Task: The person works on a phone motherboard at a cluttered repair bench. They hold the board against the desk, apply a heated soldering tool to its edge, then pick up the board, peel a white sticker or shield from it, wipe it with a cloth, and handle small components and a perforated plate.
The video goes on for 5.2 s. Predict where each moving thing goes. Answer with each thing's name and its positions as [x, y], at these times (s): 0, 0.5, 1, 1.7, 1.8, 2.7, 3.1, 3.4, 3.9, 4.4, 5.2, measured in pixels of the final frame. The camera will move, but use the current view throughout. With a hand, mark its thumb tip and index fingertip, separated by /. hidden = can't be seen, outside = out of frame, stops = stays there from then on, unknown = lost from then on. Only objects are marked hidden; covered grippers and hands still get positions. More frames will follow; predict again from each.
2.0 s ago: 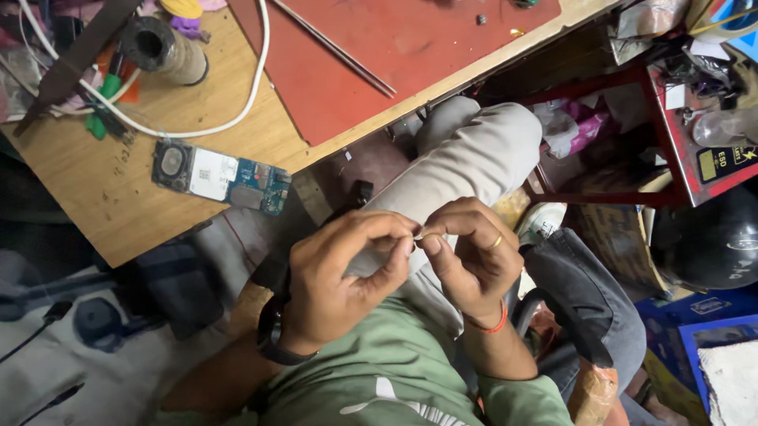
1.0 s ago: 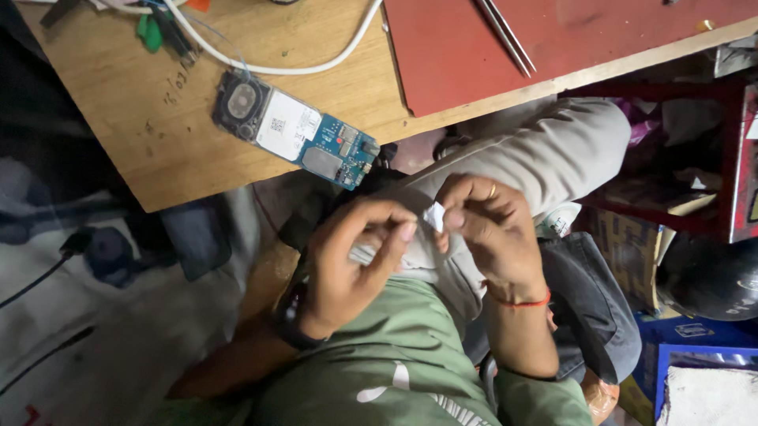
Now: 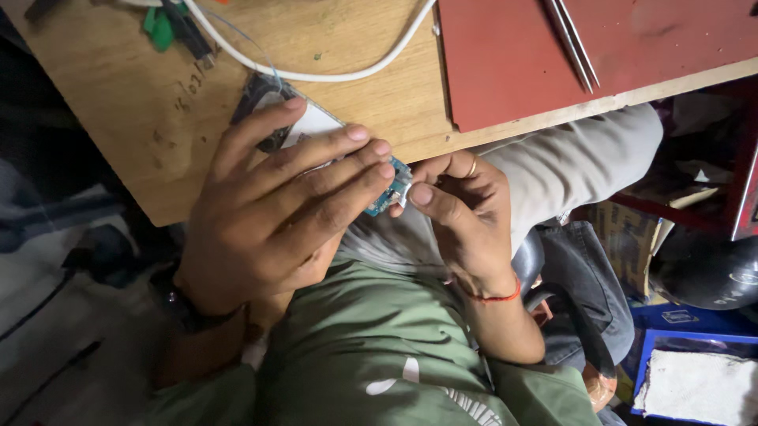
blue phone motherboard with speaker: [322, 140] [324, 140] [322, 140] [320, 138] [320, 137] [305, 151] [312, 155] [310, 160] [311, 163] [303, 158] [315, 153]
small silver charging port: [403, 193] [409, 194] [406, 197] [392, 198] [395, 196] [381, 202] [380, 210] stops
solder wire spool: outside outside outside outside outside outside outside outside [288, 175] [301, 175] [305, 170]
left hand: [355, 186]/[386, 166] [357, 180]/[386, 151] [358, 183]/[384, 151] [352, 184]/[384, 155] [352, 185]/[381, 154] [354, 203]/[369, 176] [317, 199]/[335, 187] [298, 207]/[302, 187] [305, 198]/[301, 187] [304, 195]/[289, 184] [265, 201]/[248, 201]
right hand: [418, 193]/[415, 187] [435, 190]/[425, 176] [419, 195]/[427, 181] [419, 185]/[466, 167] [418, 187]/[466, 172] [405, 207]/[453, 174] [404, 20]/outside [388, 2]/outside [308, 193]/[244, 135] [332, 205]/[273, 140] [379, 204]/[341, 102]

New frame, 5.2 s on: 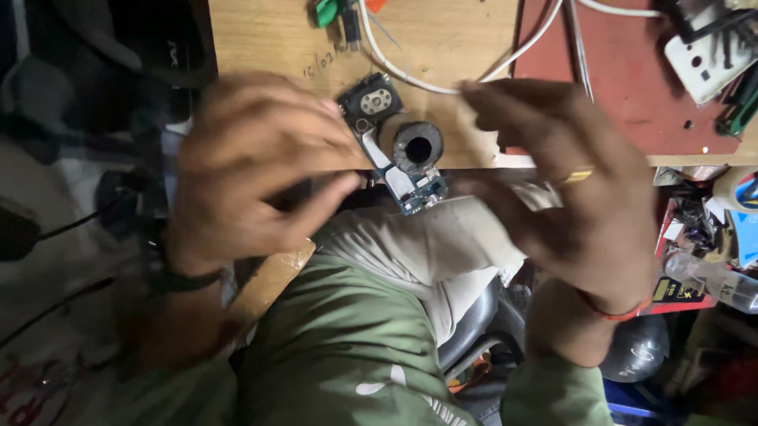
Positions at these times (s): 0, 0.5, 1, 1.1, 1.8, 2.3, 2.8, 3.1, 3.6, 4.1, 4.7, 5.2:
long metal tweezers: [580, 59] [580, 59] [582, 66] [582, 57] [617, 141] [567, 152] [547, 164] [547, 168] [540, 175] [532, 176] [522, 179] [523, 183]
hot air gun handpiece: hidden hidden hidden hidden [282, 248] [367, 195] [379, 193] [384, 193] [385, 196] [383, 199] [384, 199] [389, 196]
right hand: [453, 184]/[479, 94] [604, 159]/[670, 120] [564, 110]/[592, 94] [592, 92]/[612, 92] [550, 140]/[608, 119] [531, 163]/[574, 139] [549, 187]/[558, 153] [553, 182]/[553, 162] [562, 190]/[558, 162] [527, 185]/[539, 168] [524, 203]/[536, 177] [540, 188]/[553, 165]

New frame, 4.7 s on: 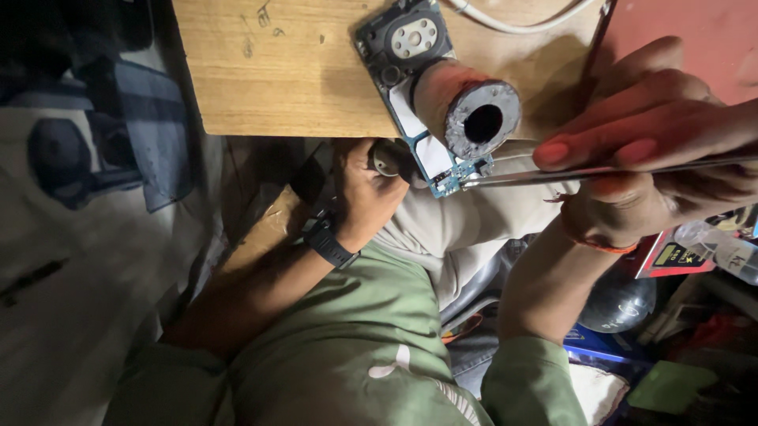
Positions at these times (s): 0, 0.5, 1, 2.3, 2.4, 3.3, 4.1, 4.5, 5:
small silver charging port: [470, 182] [470, 182] [468, 182] [472, 181] [471, 181] [469, 181] [461, 182] [462, 182] [454, 183]
long metal tweezers: [622, 170] [616, 170] [612, 171] [615, 171] [615, 172] [604, 168] [602, 173] [603, 174] [597, 177]
hot air gun handpiece: [393, 159] [400, 155] [405, 154] [408, 155] [408, 154] [413, 151] [406, 155] stops
left hand: [410, 160]/[406, 144] [420, 153]/[413, 129] stops
right hand: [605, 196]/[617, 158] [622, 174]/[640, 142] [607, 188]/[619, 148] [615, 178]/[630, 156] [609, 180]/[623, 157] [618, 187]/[628, 139] [579, 197]/[595, 163] [572, 187]/[595, 149] [575, 189]/[600, 170]

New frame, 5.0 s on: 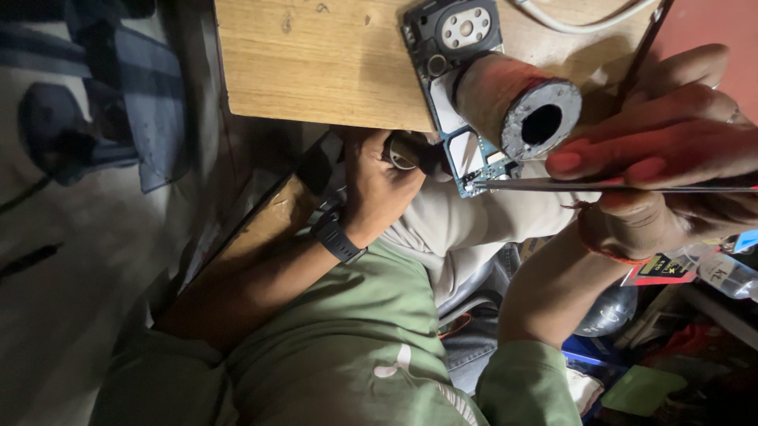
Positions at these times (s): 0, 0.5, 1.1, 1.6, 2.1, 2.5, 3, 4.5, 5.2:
right hand: [611, 198]/[632, 180] [609, 201]/[638, 174] [593, 204]/[629, 176] [589, 203]/[624, 171] [583, 202]/[618, 172] [613, 204]/[639, 173] [609, 210]/[632, 177] [599, 211]/[619, 193] [606, 218]/[605, 185]

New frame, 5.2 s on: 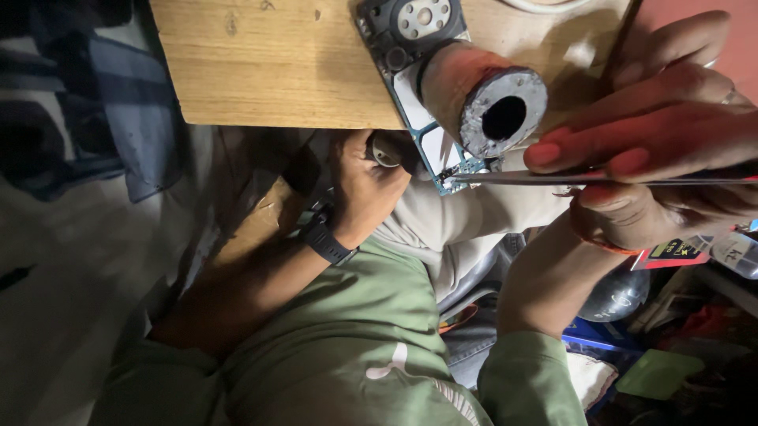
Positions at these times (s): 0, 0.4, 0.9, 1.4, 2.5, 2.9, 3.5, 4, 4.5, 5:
hot air gun handpiece: [392, 150] [391, 150] [391, 151] [394, 150] [406, 143] [402, 147] [399, 149] stops
left hand: [415, 150]/[406, 127] [415, 148]/[408, 136] [414, 148]/[408, 130] [415, 148]/[407, 121] [426, 141]/[415, 103] [420, 149]/[412, 119] [414, 152]/[409, 130] [415, 151]/[408, 129] [416, 153]/[410, 131] [415, 154]/[404, 125]
right hand: [588, 212]/[588, 177] [604, 203]/[618, 171] [590, 207]/[599, 183] [606, 202]/[618, 170] [604, 194]/[640, 152] [592, 209]/[596, 163] [587, 199]/[610, 167] [589, 208]/[596, 177] [582, 213]/[600, 173] [589, 212]/[604, 175]

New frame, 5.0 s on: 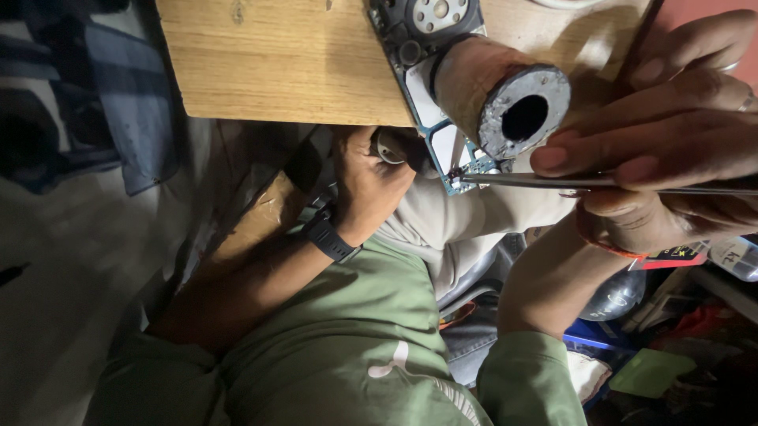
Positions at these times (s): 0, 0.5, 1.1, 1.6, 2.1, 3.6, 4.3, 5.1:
left hand: [418, 151]/[407, 121] [418, 149]/[412, 125] [418, 151]/[411, 129] [419, 149]/[411, 126] [420, 147]/[412, 124] [411, 151]/[405, 137] stops
right hand: [600, 216]/[617, 178] [590, 210]/[587, 172] [611, 221]/[613, 184] [608, 219]/[630, 188] [598, 208]/[613, 181] [595, 224]/[603, 187] [598, 221]/[603, 193] [596, 224]/[592, 189]

